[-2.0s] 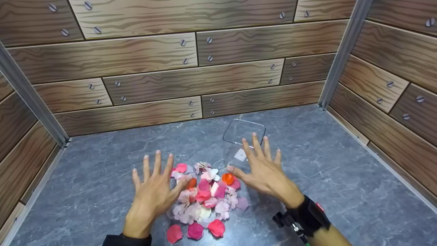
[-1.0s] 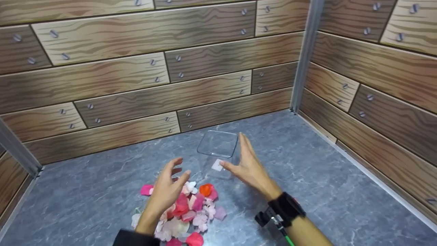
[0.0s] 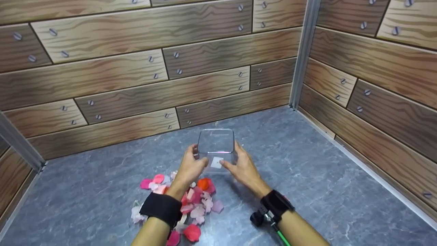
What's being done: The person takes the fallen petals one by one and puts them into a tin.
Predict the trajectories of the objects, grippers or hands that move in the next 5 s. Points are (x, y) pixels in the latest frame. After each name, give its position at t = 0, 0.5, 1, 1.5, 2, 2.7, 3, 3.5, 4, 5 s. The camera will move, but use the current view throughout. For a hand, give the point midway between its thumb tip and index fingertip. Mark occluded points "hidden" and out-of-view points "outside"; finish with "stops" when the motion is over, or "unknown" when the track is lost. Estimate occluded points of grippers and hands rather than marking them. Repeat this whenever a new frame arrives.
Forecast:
clear square plastic container: (216, 150) (231, 162) (234, 173) stops
whitish fabric blossom: (137, 214) (137, 214) (137, 214) (137, 214) (144, 210) (164, 185) (197, 167) (231, 163) (227, 185) (227, 185)
left hand: (209, 156) (222, 170) (199, 179) (150, 193) (152, 214) (168, 189) (200, 172) (232, 169) (231, 169) (165, 181)
right hand: (231, 153) (247, 164) (252, 174) stops

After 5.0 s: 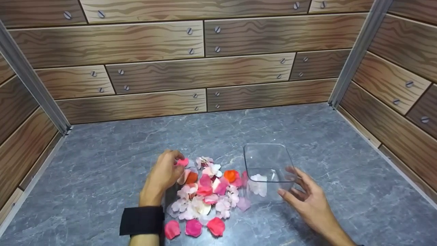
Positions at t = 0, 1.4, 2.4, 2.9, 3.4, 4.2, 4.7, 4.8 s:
pale pink fabric blossom: hidden (232, 159) (257, 189) stops
coral pink rose petal: (182, 162) (182, 162) (182, 162) (182, 162) (178, 166) (174, 170) (177, 163) (180, 159)
left hand: (190, 166) (239, 159) (255, 167) (195, 153) (190, 169) (183, 174) (184, 163) (188, 160)

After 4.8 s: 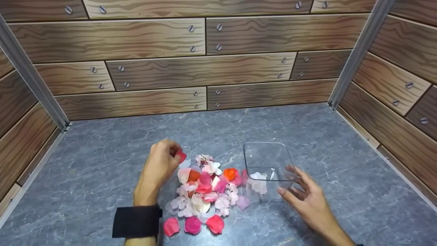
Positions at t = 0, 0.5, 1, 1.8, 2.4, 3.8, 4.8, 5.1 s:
coral pink rose petal: (180, 156) (237, 157) (260, 173) (250, 186) stops
magenta rose petal: (167, 165) (167, 165) (167, 165) (167, 165) (167, 165) hidden (242, 157) (259, 168)
left hand: (188, 157) (246, 159) (268, 169) (231, 153) (182, 160) (180, 172) (249, 166) (263, 175)

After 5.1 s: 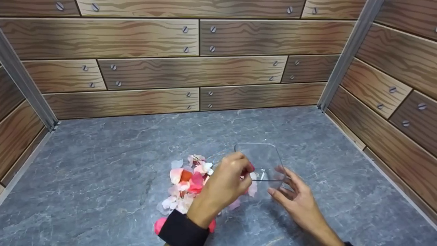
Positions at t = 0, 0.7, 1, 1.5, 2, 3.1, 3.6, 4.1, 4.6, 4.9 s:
magenta rose petal: (250, 168) (243, 195) stops
peach and cream rose petal: (175, 176) (175, 176) (176, 176) (177, 176) (178, 175) hidden (239, 158) (253, 176) (242, 188) (242, 188)
left hand: (254, 175) (251, 173) (216, 158) (196, 175) (186, 171) (193, 165) (242, 167) (257, 175) (237, 162) (213, 160)

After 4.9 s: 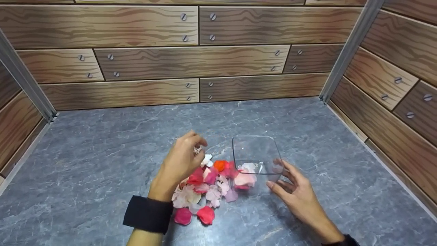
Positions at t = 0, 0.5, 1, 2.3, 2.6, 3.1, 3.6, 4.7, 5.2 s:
light pink and cream petal: (199, 161) (199, 161) (199, 161) (199, 161) (199, 161) (199, 161) hidden (242, 152) (241, 168)
left hand: (212, 152) (206, 170) (206, 166) (254, 166) (227, 153) (207, 161) (206, 167) (246, 160) (253, 168)

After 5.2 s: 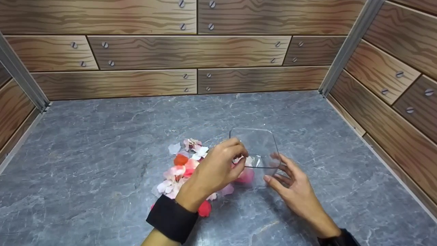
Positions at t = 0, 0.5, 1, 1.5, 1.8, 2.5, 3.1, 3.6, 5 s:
light pink and cream petal: (238, 161) (236, 171) stops
dark orange rose petal: (180, 160) (180, 160) (180, 160) (184, 159) (190, 154) (214, 137) (243, 151) (243, 163) (243, 163)
left hand: (251, 161) (215, 140) (193, 149) (190, 166) (188, 165) (221, 145) (248, 158) (250, 162) (201, 177)

